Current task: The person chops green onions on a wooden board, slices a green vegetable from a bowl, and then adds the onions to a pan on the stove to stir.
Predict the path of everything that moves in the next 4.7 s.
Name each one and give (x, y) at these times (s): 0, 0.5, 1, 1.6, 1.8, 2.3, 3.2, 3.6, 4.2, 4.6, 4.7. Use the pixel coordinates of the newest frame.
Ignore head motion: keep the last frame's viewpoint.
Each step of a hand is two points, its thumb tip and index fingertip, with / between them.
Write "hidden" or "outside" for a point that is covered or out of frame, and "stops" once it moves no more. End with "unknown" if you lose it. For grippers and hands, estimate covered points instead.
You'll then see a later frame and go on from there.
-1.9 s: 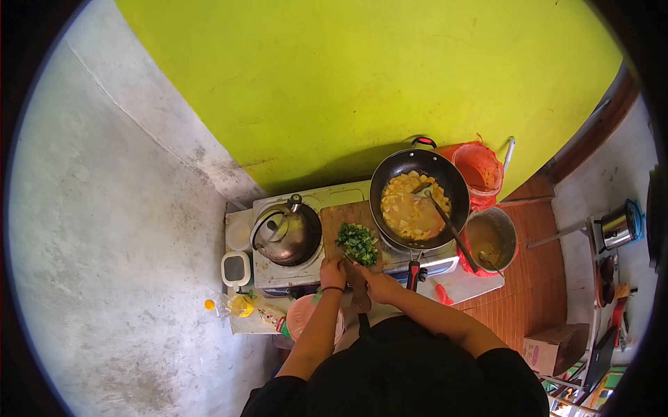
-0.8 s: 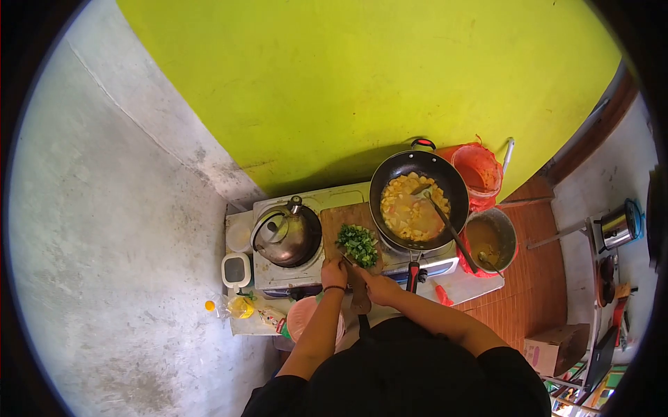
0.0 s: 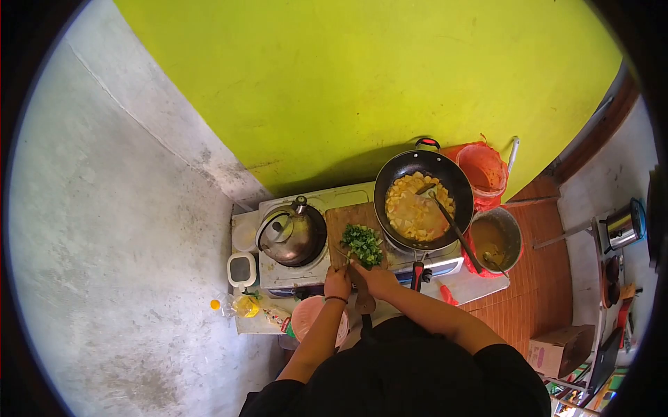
right hand: (371, 282)/(354, 259) (374, 287)/(362, 262) (370, 281)/(353, 260) (374, 287)/(364, 262) (373, 286)/(361, 260) (369, 282)/(359, 257) (371, 285)/(355, 263) (373, 293)/(362, 269) (376, 295)/(360, 269) (374, 287)/(361, 263) (373, 289)/(361, 265)

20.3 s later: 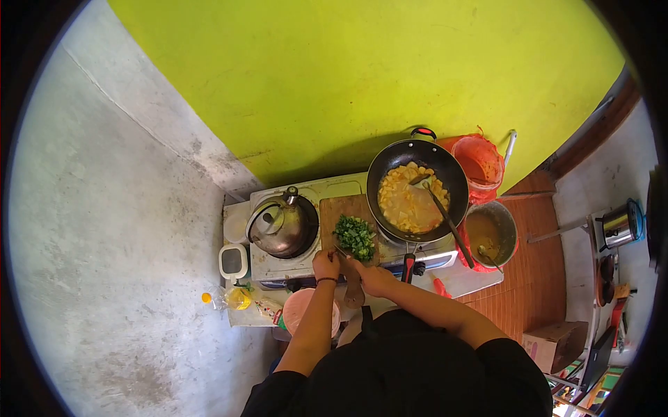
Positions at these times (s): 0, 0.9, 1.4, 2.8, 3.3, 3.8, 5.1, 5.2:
kitchen knife: (344, 255) (356, 251) (361, 251) (389, 269) (389, 262) (379, 257) (312, 315) (313, 313)
left hand: (335, 253)/(332, 251) (341, 252)/(341, 245) (345, 259)/(350, 248) (376, 249)/(378, 237) (371, 242)/(373, 236) (364, 255)/(363, 251) (327, 325)/(324, 318) (322, 326)/(325, 320)
right hand: (364, 281)/(352, 256) (378, 276)/(361, 252) (389, 274)/(373, 254) (398, 298)/(400, 282) (395, 286)/(398, 272) (381, 272)/(385, 256) (325, 321)/(321, 316) (324, 317)/(320, 313)

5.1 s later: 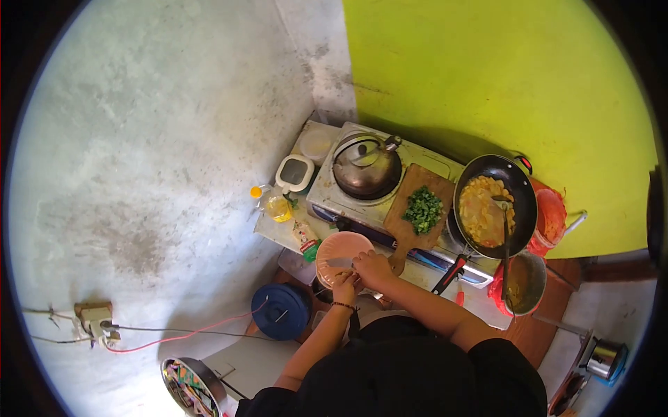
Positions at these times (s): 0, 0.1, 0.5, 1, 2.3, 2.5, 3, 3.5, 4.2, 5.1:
long-handled metal spatula: (506, 228) (506, 228) (506, 228) (506, 228) (506, 236) (502, 236) (505, 230) (489, 241) (498, 269) (496, 231)
left hand: (357, 277)/(357, 270) (351, 277)/(355, 272) (355, 273)/(353, 268) (361, 270)/(358, 265) (462, 272)/(454, 283) (461, 274)/(453, 285) (452, 277)/(449, 289) (409, 261)/(407, 243) (408, 257)/(406, 242) (452, 278)/(448, 290)
right hand: (361, 273)/(360, 266) (361, 269)/(359, 264) (369, 260)/(368, 254) (372, 264)/(369, 254) (502, 280)/(512, 265) (500, 282)/(508, 263) (502, 271)/(511, 251) (496, 285)/(500, 268) (506, 311)/(509, 297) (500, 273)/(506, 255)

